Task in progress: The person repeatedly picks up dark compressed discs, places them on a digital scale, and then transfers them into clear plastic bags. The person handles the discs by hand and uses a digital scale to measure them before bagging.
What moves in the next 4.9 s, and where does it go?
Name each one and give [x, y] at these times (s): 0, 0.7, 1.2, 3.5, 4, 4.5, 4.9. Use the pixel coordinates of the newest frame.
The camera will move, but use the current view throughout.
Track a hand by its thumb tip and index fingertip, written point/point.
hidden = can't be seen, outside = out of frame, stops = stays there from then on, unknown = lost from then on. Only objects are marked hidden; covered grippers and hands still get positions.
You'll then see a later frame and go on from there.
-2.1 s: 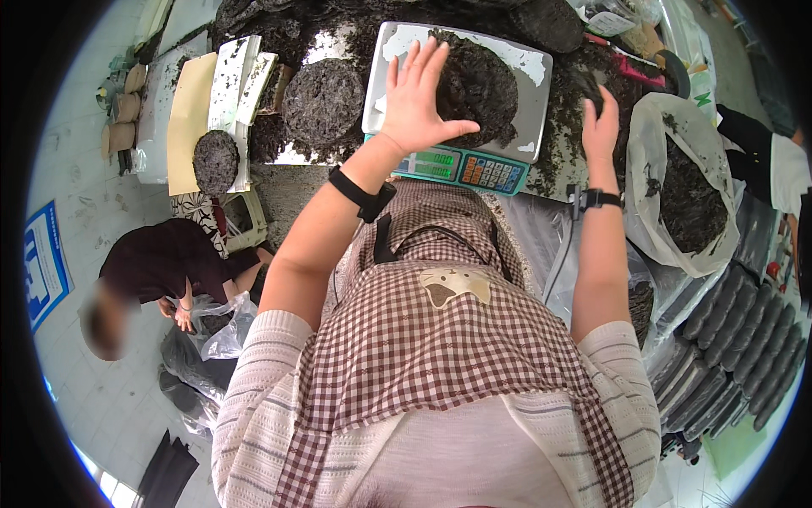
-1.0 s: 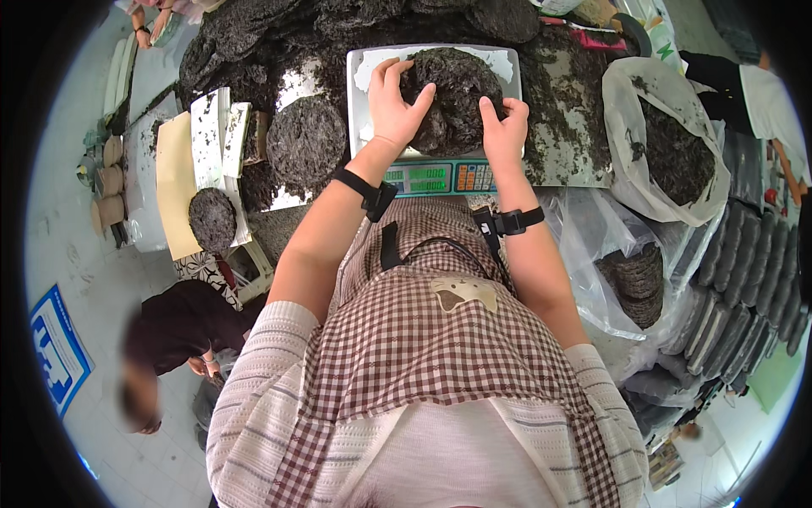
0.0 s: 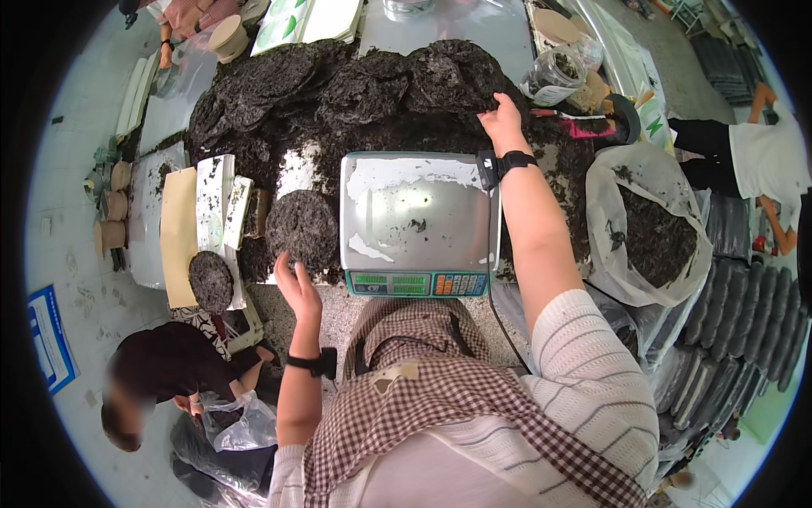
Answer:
round dark seaweed disc: [302, 230] [302, 230] [302, 230] [302, 230] [289, 222] [288, 211] [434, 227]
left hand: [299, 264]/[287, 253] [327, 259]/[297, 217] [304, 256]/[284, 221] [310, 253]/[287, 221] [294, 253]/[280, 229] [272, 262]/[271, 240] [378, 254]/[376, 221]
right hand: [492, 92]/[490, 90] [572, 213]/[581, 212] [520, 193]/[547, 182] [526, 244]/[528, 214] [522, 235]/[523, 211] [544, 212]/[549, 196] [599, 205]/[586, 193]

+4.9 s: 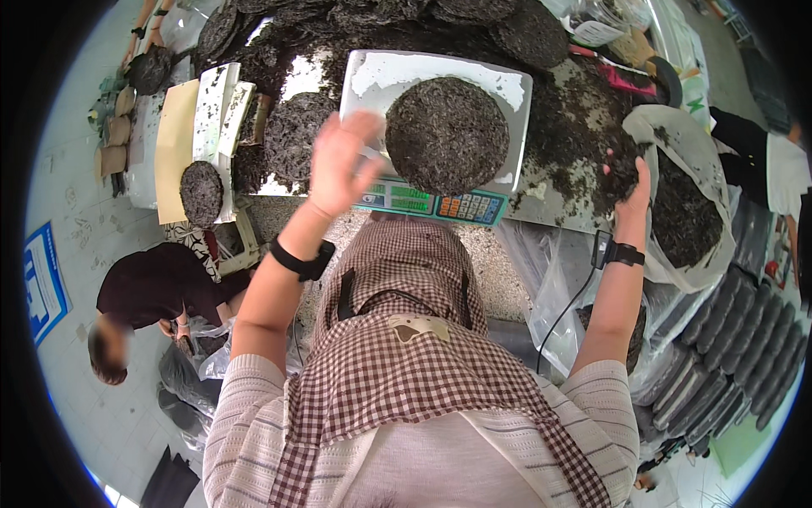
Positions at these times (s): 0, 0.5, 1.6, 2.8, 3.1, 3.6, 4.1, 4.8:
round dark seaweed disc: [447, 135] [447, 131] [451, 126] [497, 21] [500, 6] [482, 2] [482, 2] hidden
left hand: [378, 159]/[379, 120] [323, 148]/[302, 125] [327, 159]/[319, 129] [319, 166]/[302, 148] [297, 241]/[286, 230] [313, 229]/[300, 217] [332, 218]/[318, 205] [286, 230]/[273, 225]
right hand: [634, 154]/[621, 140] [422, 153]/[409, 116] [556, 230]/[559, 229] [540, 39]/[538, 36] [534, 26]/[538, 29] [562, 57]/[558, 60] [547, 154]/[570, 152] [457, 141]/[454, 121]

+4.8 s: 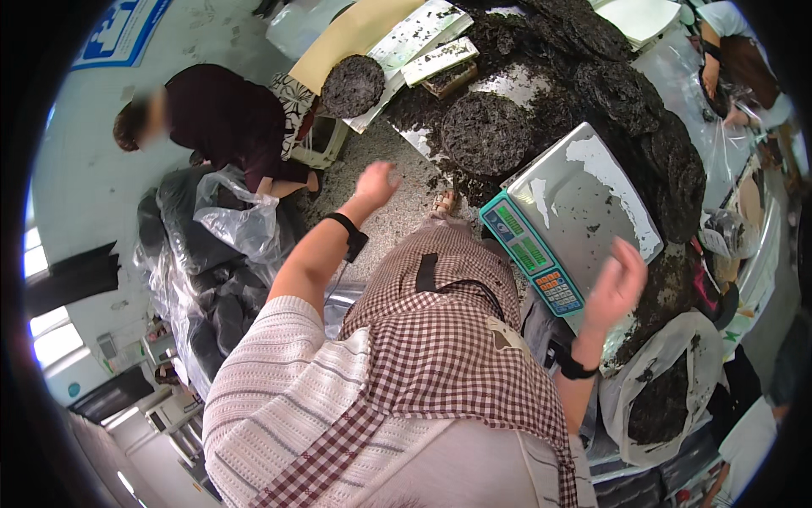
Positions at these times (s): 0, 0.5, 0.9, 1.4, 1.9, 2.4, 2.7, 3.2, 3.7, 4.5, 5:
round dark seaweed disc: [353, 86] [356, 86] [443, 111] [650, 324] [615, 303] [644, 319] [641, 295] hidden hidden hidden hidden
round dark seaweed disc: [486, 133] [486, 133] [486, 133] [486, 133] [488, 125] [513, 126] [586, 230] [604, 225] [581, 227] [563, 204] outside
left hand: [399, 180]/[392, 165] [369, 113]/[364, 85] [403, 95]/[425, 102] [483, 179]/[507, 132] [473, 139]/[492, 119] [467, 114]/[478, 108] [544, 192]/[555, 188] [539, 163]/[547, 150] [487, 148]/[489, 119] [540, 179]/[530, 152] outside
right hand: [607, 258]/[616, 245] [473, 178]/[488, 134] [483, 139]/[488, 127] [621, 346]/[642, 340] [584, 302]/[613, 303] [626, 342]/[641, 337] [609, 315]/[622, 297] [587, 272]/[610, 255] [605, 327]/[647, 319] [584, 235]/[607, 238] [604, 305]/[627, 297]

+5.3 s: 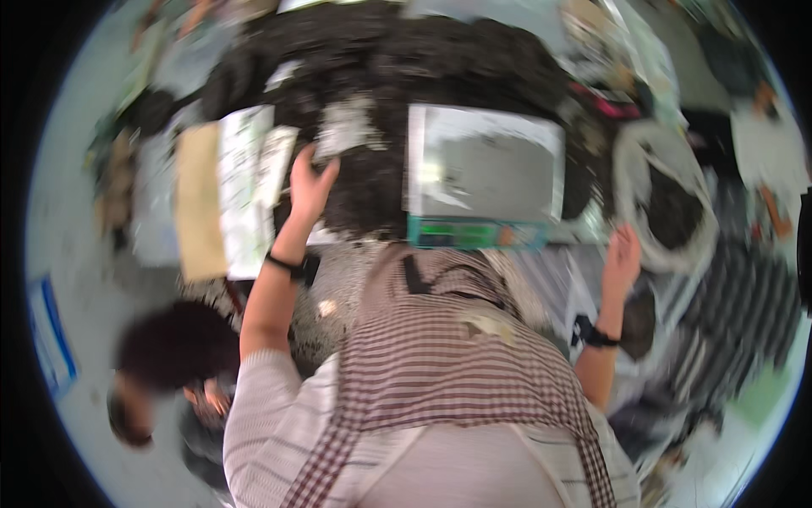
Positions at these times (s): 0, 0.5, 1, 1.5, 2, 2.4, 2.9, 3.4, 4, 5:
round dark seaweed disc: [363, 190] [363, 190] [322, 170] [463, 167] [465, 166] [465, 166] [456, 164] [453, 160] [449, 160] [339, 136]
thin dark seaweed disc: [576, 188] [576, 188] [614, 177] hidden hidden hidden hidden hidden hidden hidden
left hand: [335, 164]/[310, 145] [363, 222]/[345, 169] [284, 185]/[283, 177] [378, 163]/[379, 154] [336, 196]/[320, 184] [367, 155]/[347, 136] [484, 166]/[481, 132] [483, 164]/[482, 131] [320, 176]/[308, 172] [300, 157]/[296, 147]
right hand: [613, 238]/[624, 225] [538, 208]/[561, 184] [622, 187]/[618, 186] [488, 161]/[512, 133] [589, 204]/[602, 197] [564, 184]/[579, 173] [490, 140]/[501, 139] [558, 122]/[554, 130] [623, 195]/[617, 193] [473, 177]/[474, 155]

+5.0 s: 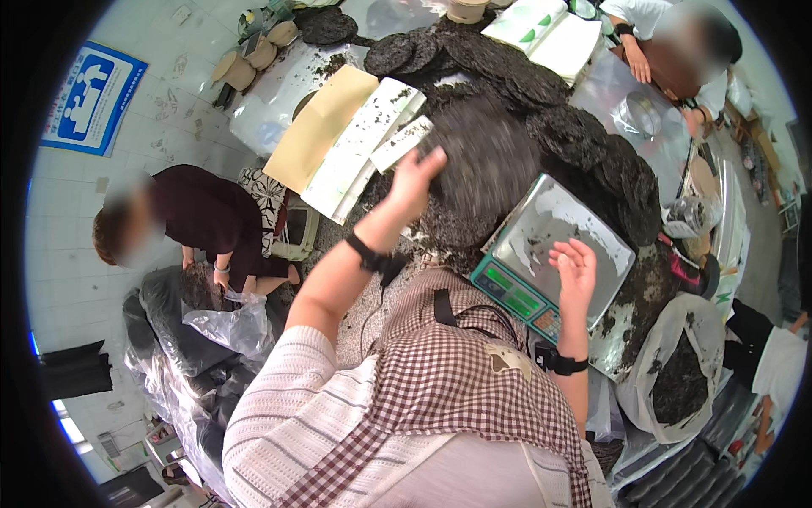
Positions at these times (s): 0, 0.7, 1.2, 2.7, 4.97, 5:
left hand: [446, 151]/[444, 142] [444, 198]/[431, 181] [459, 149]/[451, 128] [488, 113]/[475, 100] [522, 229]/[522, 198] [525, 232]/[525, 201]
right hand: [560, 258]/[571, 242] [538, 284]/[549, 276] [449, 245]/[462, 229] [485, 136]/[495, 117] [621, 294]/[629, 290] [622, 290]/[628, 286]

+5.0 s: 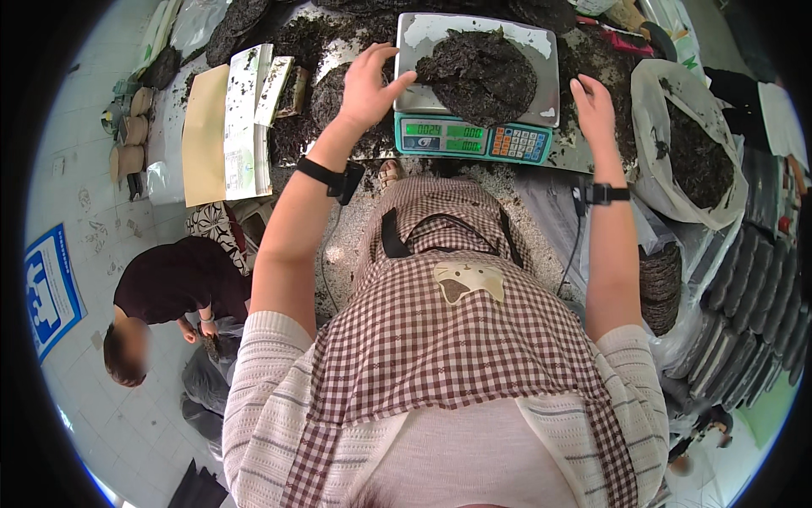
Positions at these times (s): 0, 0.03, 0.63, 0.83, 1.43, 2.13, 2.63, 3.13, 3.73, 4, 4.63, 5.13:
ragged dark seaweed disc: [480, 76] [480, 76] [481, 76] [482, 73] [475, 50] outside outside outside hidden hidden hidden hidden
clear plastic bag: hidden hidden hidden hidden hidden hidden hidden hidden [346, 374] [346, 374] [426, 414] [410, 427]
left hand: [411, 74]/[393, 49] [416, 74]/[398, 49] [454, 66]/[438, 45] [464, 62]/[445, 41] [438, 35]/[428, 20] [324, 85]/[316, 77] [336, 135]/[314, 130] [338, 105]/[336, 117] [336, 154]/[342, 158] [357, 277]/[361, 277] [440, 346]/[448, 351] [428, 406]/[429, 402]
right hand: [574, 84]/[582, 78] [572, 78]/[578, 74] [520, 69]/[530, 58] [517, 76]/[526, 64] [509, 66]/[523, 50] outside outside [355, 139]/[366, 97] [372, 116]/[361, 91] [370, 104]/[354, 78] [328, 150]/[315, 136] [321, 274]/[316, 274]

